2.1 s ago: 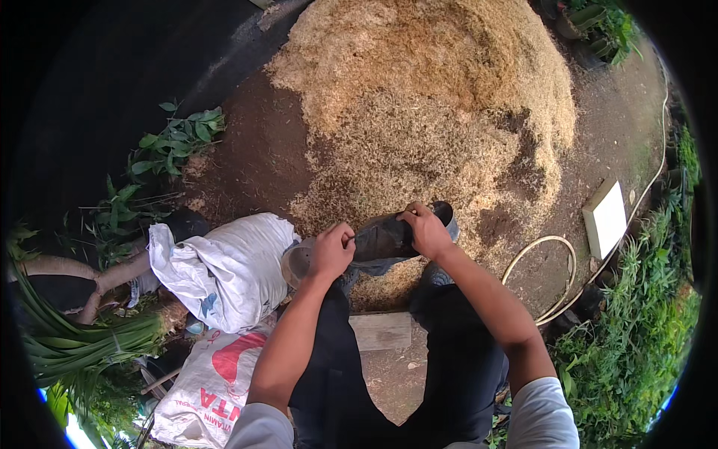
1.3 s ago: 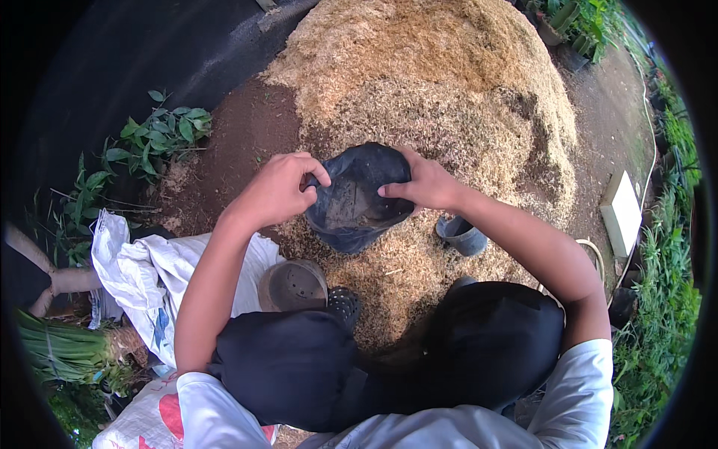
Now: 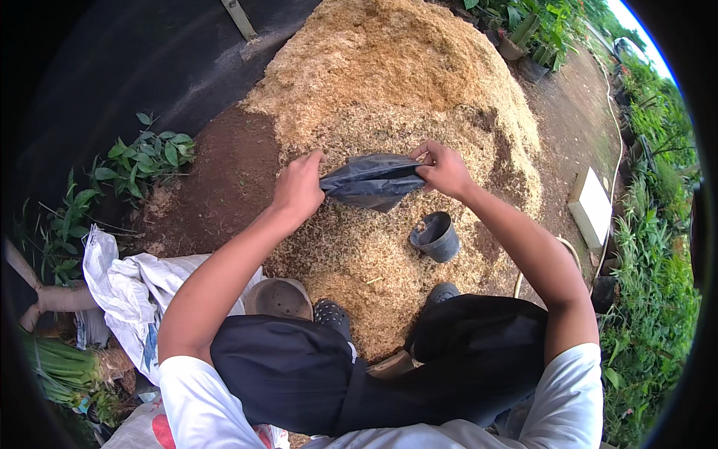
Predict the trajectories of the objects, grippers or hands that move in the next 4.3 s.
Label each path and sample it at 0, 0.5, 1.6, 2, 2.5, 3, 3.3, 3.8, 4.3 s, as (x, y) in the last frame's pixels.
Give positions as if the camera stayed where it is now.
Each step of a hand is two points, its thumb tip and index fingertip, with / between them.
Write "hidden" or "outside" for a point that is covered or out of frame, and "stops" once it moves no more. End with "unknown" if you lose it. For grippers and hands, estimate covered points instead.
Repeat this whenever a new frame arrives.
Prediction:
black plastic planting bag: (372, 181) (404, 194) (439, 229) (463, 231) (458, 227) (457, 248) (453, 250) (453, 253) (451, 256)
small dark grey plastic pot: (435, 237) (435, 237) (435, 237) (435, 237) (434, 285) (397, 210) (403, 192) (406, 208) (407, 207)
left hand: (318, 183)/(320, 156) (380, 163)/(385, 156) (427, 241)/(414, 239) (437, 276)/(439, 253) (421, 291)/(420, 283) (387, 224)/(380, 218) (403, 217)/(400, 211) (405, 230)/(405, 223) (405, 229)/(405, 221)
right hand: (422, 169)/(416, 159) (414, 197)/(407, 189) (438, 249)/(437, 231) (446, 257)/(460, 222) (442, 248)/(459, 220) (434, 259)/(442, 243) (428, 274)/(438, 237) (429, 249)/(423, 234) (432, 260)/(429, 244)

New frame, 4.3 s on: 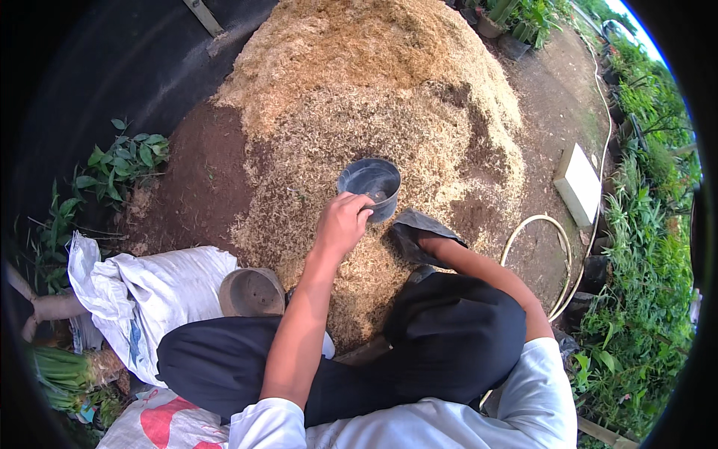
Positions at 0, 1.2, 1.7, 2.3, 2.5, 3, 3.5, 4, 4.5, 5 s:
black plastic planting bag: (425, 237) (404, 229) stops
small dark grey plastic pot: (370, 189) (357, 141) (395, 152) (403, 156) stops
left hand: (370, 211)/(369, 202) (302, 182)/(285, 162) (329, 234)/(307, 205) (289, 153)/(265, 140) (297, 139)/(283, 136) (300, 200)/(276, 195) (288, 175)/(290, 183) (307, 143)/(282, 138) (287, 179)/(269, 177) (278, 156)/(287, 161)
right hand: (406, 242)/(404, 226) (358, 134)/(381, 110) (407, 165)/(402, 130) (316, 130)/(331, 102) (301, 148)/(309, 128) (337, 227)/(362, 184) (321, 185)/(319, 166) (301, 160)/(323, 118) (330, 194)/(349, 161) (325, 154)/(356, 162)

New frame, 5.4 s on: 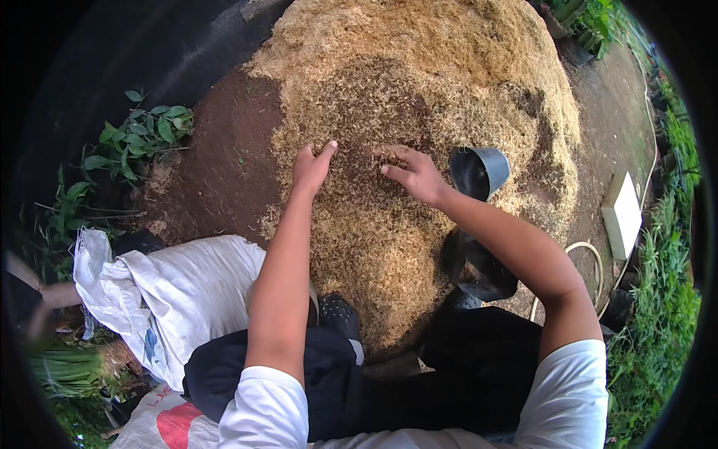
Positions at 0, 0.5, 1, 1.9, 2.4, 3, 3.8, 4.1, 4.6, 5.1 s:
left hand: (332, 141)/(313, 142) (339, 147)/(334, 151) (339, 75)/(321, 61) (360, 145)/(358, 109) (357, 131)/(327, 141) (348, 167)/(336, 155) (343, 84)/(334, 99) (349, 181)/(323, 181) (317, 131)/(317, 143) (346, 105)/(328, 99)
right hand: (385, 167)/(388, 154) (375, 157)/(397, 146) (435, 72)/(467, 54) (387, 156)/(391, 119) (372, 144)/(410, 145) (393, 182)/(409, 158) (400, 87)/(402, 109) (393, 182)/(420, 177) (393, 142)/(404, 153) (369, 126)/(396, 105)

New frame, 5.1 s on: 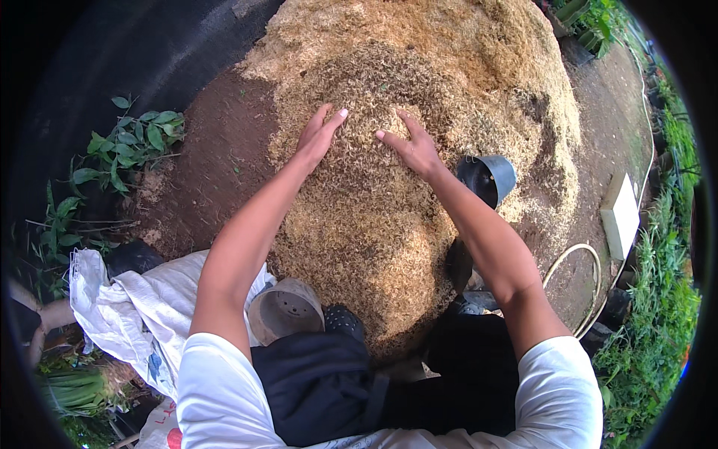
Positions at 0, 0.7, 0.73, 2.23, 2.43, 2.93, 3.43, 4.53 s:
small dark grey plastic pot: (487, 181) (487, 181) (487, 181) (487, 181) (487, 181) (484, 181) (445, 160) (373, 172)
left hand: (348, 109)/(327, 102) (338, 174)/(309, 174) (337, 168)/(311, 171) (345, 162)/(325, 134) (367, 186)/(364, 151) (334, 204)/(337, 181) (329, 188)/(313, 164) (338, 169)/(337, 147)
right hand: (373, 133)/(399, 109) (386, 176)/(414, 165) (385, 172)/(414, 165) (382, 175)/(409, 152) (383, 190)/(381, 162) (490, 177)/(507, 147) (441, 170)/(459, 132) (354, 188)/(390, 156)

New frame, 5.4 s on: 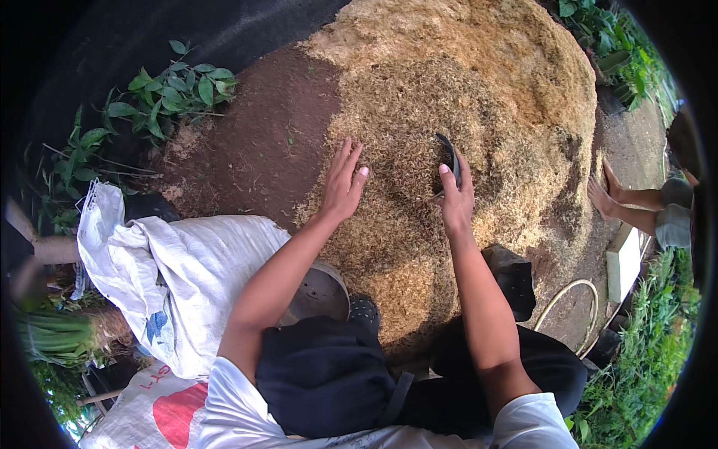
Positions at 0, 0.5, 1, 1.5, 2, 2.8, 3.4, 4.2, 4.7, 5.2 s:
black plastic planting bag: (508, 281) (508, 281) (508, 281) (508, 281) (508, 281) (519, 292) (454, 201) (435, 212) (441, 196) (436, 193)
small dark grey plastic pot: (449, 166) (433, 177) (414, 178) (409, 177) (408, 173) (532, 236) (514, 178) (470, 185) (466, 172) (461, 158)
left hand: (364, 165)/(359, 140) (391, 170)/(386, 144) (397, 169)/(388, 134) (397, 167)/(389, 132) (376, 166)/(368, 139) (489, 268)/(479, 258) (423, 169)/(420, 148) (413, 181)/(402, 176) (424, 163)/(416, 172) (410, 169)/(406, 177)
right hand: (440, 167)/(454, 152) (412, 188)/(445, 162) (400, 180)/(423, 161) (409, 174)/(417, 161) (434, 172)/(428, 160) (559, 238)/(537, 225) (555, 181)/(527, 163) (495, 182)/(496, 158) (472, 175)/(492, 140) (455, 188)/(470, 132)

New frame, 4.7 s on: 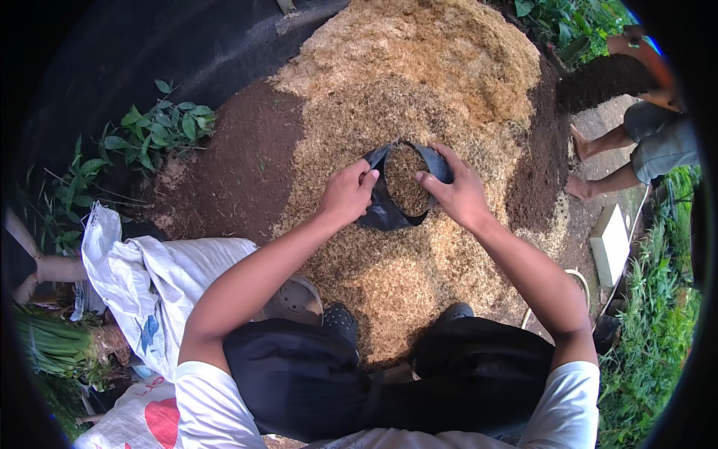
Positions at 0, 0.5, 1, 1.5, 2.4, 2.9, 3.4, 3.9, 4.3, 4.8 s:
black plastic planting bag: (381, 198) (379, 197) (376, 196) (379, 191) (397, 192) (483, 262) (478, 271) (485, 264) stops
small dark grey plastic pot: (415, 176) (408, 165) (403, 165) (428, 155) (441, 161) (511, 234) (497, 241) (463, 173) (441, 154) (415, 178)
left hand: (375, 174)/(370, 183) (364, 181)/(363, 189) (357, 182)/(354, 192) (362, 174)/(343, 183) (379, 168)/(379, 168) (463, 238)/(469, 226) (453, 250)/(452, 237) (364, 188)/(361, 173) (346, 198)/(325, 181) (345, 190)/(329, 174)
right hand: (417, 177)/(437, 144) (405, 192)/(411, 139) (409, 201)/(399, 150) (442, 162)/(464, 133) (470, 160)/(440, 155) (535, 235)/(519, 232) (521, 238)/(519, 223) (458, 177)/(476, 149) (422, 176)/(438, 141) (403, 197)/(416, 162)

